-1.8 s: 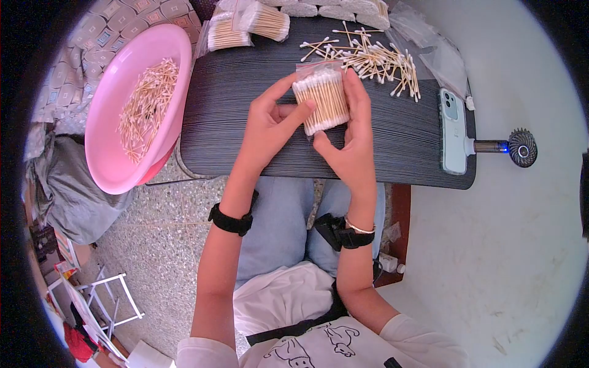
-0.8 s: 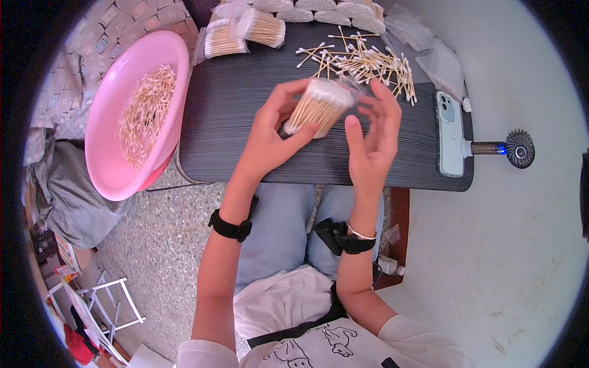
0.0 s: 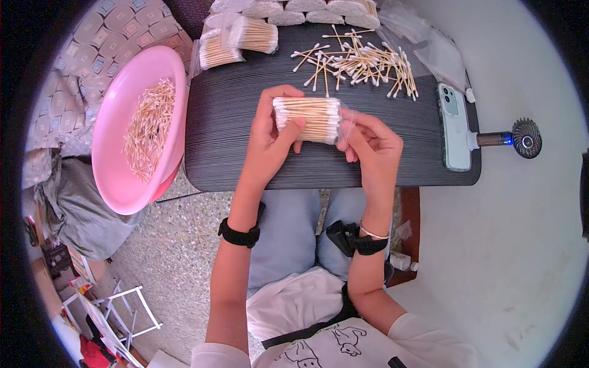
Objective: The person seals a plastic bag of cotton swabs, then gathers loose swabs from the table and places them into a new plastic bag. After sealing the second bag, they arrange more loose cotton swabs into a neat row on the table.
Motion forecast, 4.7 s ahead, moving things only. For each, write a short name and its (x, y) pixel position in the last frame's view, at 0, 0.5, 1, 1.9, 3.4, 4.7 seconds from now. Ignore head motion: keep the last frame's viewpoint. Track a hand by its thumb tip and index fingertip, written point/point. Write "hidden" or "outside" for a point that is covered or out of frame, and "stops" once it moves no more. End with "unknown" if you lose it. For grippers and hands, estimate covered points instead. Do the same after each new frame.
clear plastic bag of cotton swabs: (309, 120) (309, 119) (309, 123) (315, 123) (330, 113) (328, 129)
wooden cotton swab: hidden hidden (321, 117) (334, 119) hidden hidden
left hand: (305, 117)/(298, 95) (300, 117)/(297, 98) (312, 117)/(300, 97) (320, 125)/(308, 101) (323, 127)/(320, 100) (324, 117)/(322, 118)
right hand: (345, 125)/(341, 114) (349, 118)/(349, 110) (347, 127)/(345, 124) (359, 124)/(354, 121) (324, 129)/(344, 90) (340, 113)/(335, 105)

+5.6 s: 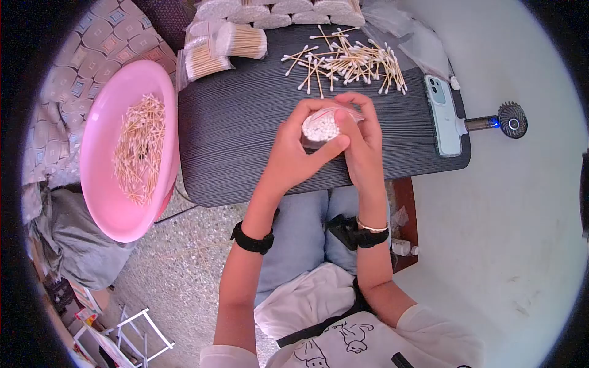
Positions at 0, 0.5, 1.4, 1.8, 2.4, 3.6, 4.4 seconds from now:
clear plastic bag of cotton swabs: (324, 126) (323, 121) (338, 120) (337, 125) (340, 129) (326, 105) (323, 103)
left hand: (341, 131)/(339, 109) (338, 128)/(329, 105) (336, 129)/(329, 106) (340, 137)/(335, 120) (357, 157)/(340, 110) (330, 129)/(303, 84) (329, 127)/(306, 84)
right hand: (338, 113)/(337, 99) (342, 107)/(332, 94) (351, 120)/(341, 104) (348, 116)/(344, 110) (397, 107)/(363, 90) (345, 127)/(352, 90) (339, 133)/(344, 95)

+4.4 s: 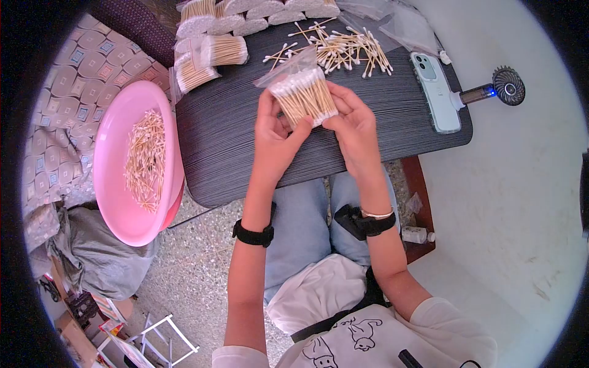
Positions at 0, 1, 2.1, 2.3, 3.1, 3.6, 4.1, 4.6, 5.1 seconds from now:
clear plastic bag of cotton swabs: (302, 95) (313, 104) (311, 101) (311, 99) (311, 102) (298, 110) (286, 114) stops
left hand: (311, 116)/(284, 80) (305, 110)/(298, 89) (307, 108)/(294, 86) (315, 115)/(294, 86) (303, 116)/(291, 82) (299, 118)/(283, 96) (291, 115)/(273, 99) (291, 110)/(274, 100) (292, 116)/(271, 100)
right hand: (321, 120)/(322, 83) (361, 92)/(363, 86) (346, 97)/(347, 101) (344, 96)/(346, 97) (354, 86)/(335, 85) (337, 112)/(321, 102) (309, 121)/(314, 110) (313, 110)/(313, 102) (308, 112)/(309, 105)

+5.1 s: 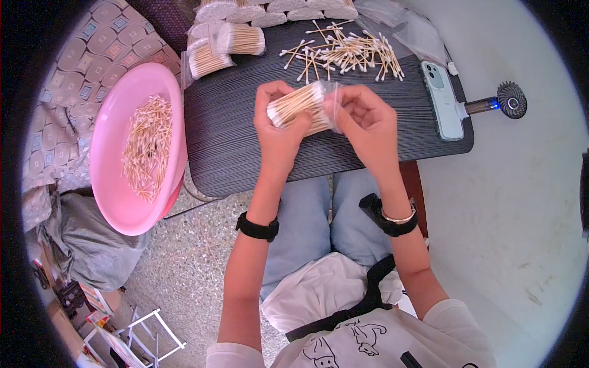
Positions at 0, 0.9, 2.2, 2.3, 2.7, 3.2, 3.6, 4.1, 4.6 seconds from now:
clear plastic bag of cotton swabs: (302, 108) (338, 90) (329, 96) (328, 96) (328, 104) (340, 111) (338, 106) (334, 104) (330, 106)
wooden cotton swab: hidden hidden hidden hidden hidden hidden hidden (386, 94) (372, 101)
left hand: (309, 110)/(290, 92) (333, 112)/(323, 84) (330, 108)/(316, 84) (331, 110)/(316, 85) (332, 113)/(321, 83) (340, 112)/(329, 83) (347, 123)/(330, 84) (341, 118)/(326, 87) (332, 110)/(319, 92)
right hand: (328, 107)/(328, 101) (356, 89)/(362, 63) (343, 118)/(347, 73) (343, 114)/(347, 71) (361, 94)/(362, 78) (369, 94)/(360, 90) (371, 89)/(368, 100) (410, 84)/(400, 93) (398, 88)/(391, 100)

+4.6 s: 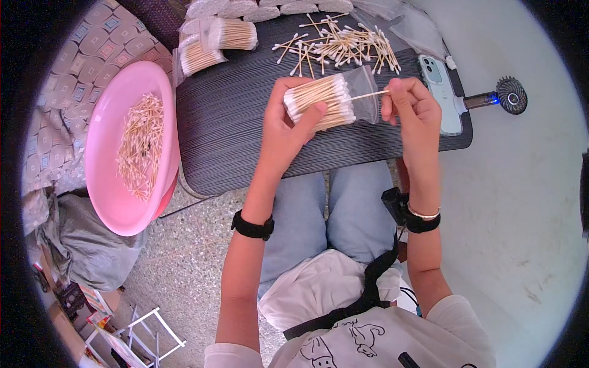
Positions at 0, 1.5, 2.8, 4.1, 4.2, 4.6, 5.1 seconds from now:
clear plastic bag of cotton swabs: (324, 100) (321, 94) (322, 109) (319, 96) (319, 101) (323, 103) (329, 113)
left hand: (326, 104)/(312, 86) (309, 108)/(310, 81) (315, 108)/(310, 81) (316, 97)/(304, 79) (319, 101)/(309, 82) (324, 99)/(309, 79) (305, 92)/(311, 95)
right hand: (394, 81)/(387, 93) (348, 99)/(356, 75) (333, 103)/(328, 77) (330, 99)/(344, 66) (344, 94)/(356, 57) (351, 83)/(345, 73) (353, 87)/(344, 91)

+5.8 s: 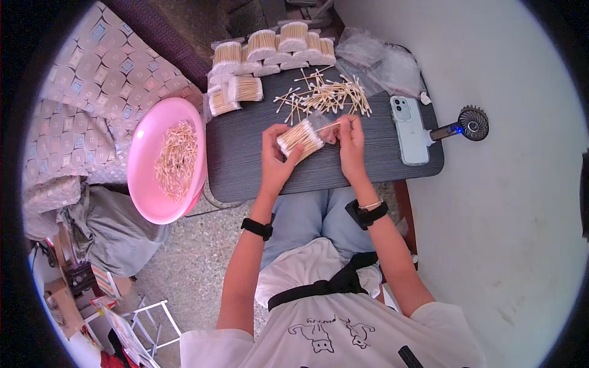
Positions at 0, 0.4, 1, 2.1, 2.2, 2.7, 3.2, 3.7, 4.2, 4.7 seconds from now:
left hand: (302, 145)/(285, 125) (299, 145)/(294, 130) (295, 144)/(294, 127) (288, 148)/(287, 118) (288, 150)/(289, 119) (288, 151)/(290, 122) (292, 146)/(291, 129) (298, 142)/(294, 129) stops
right hand: (344, 119)/(337, 123) (336, 124)/(331, 125) (324, 130)/(323, 126) (320, 133)/(318, 124) (321, 132)/(318, 124) (319, 132)/(315, 122) (321, 132)/(317, 128) (332, 124)/(327, 126) (329, 125)/(327, 125) (319, 130)/(318, 128)

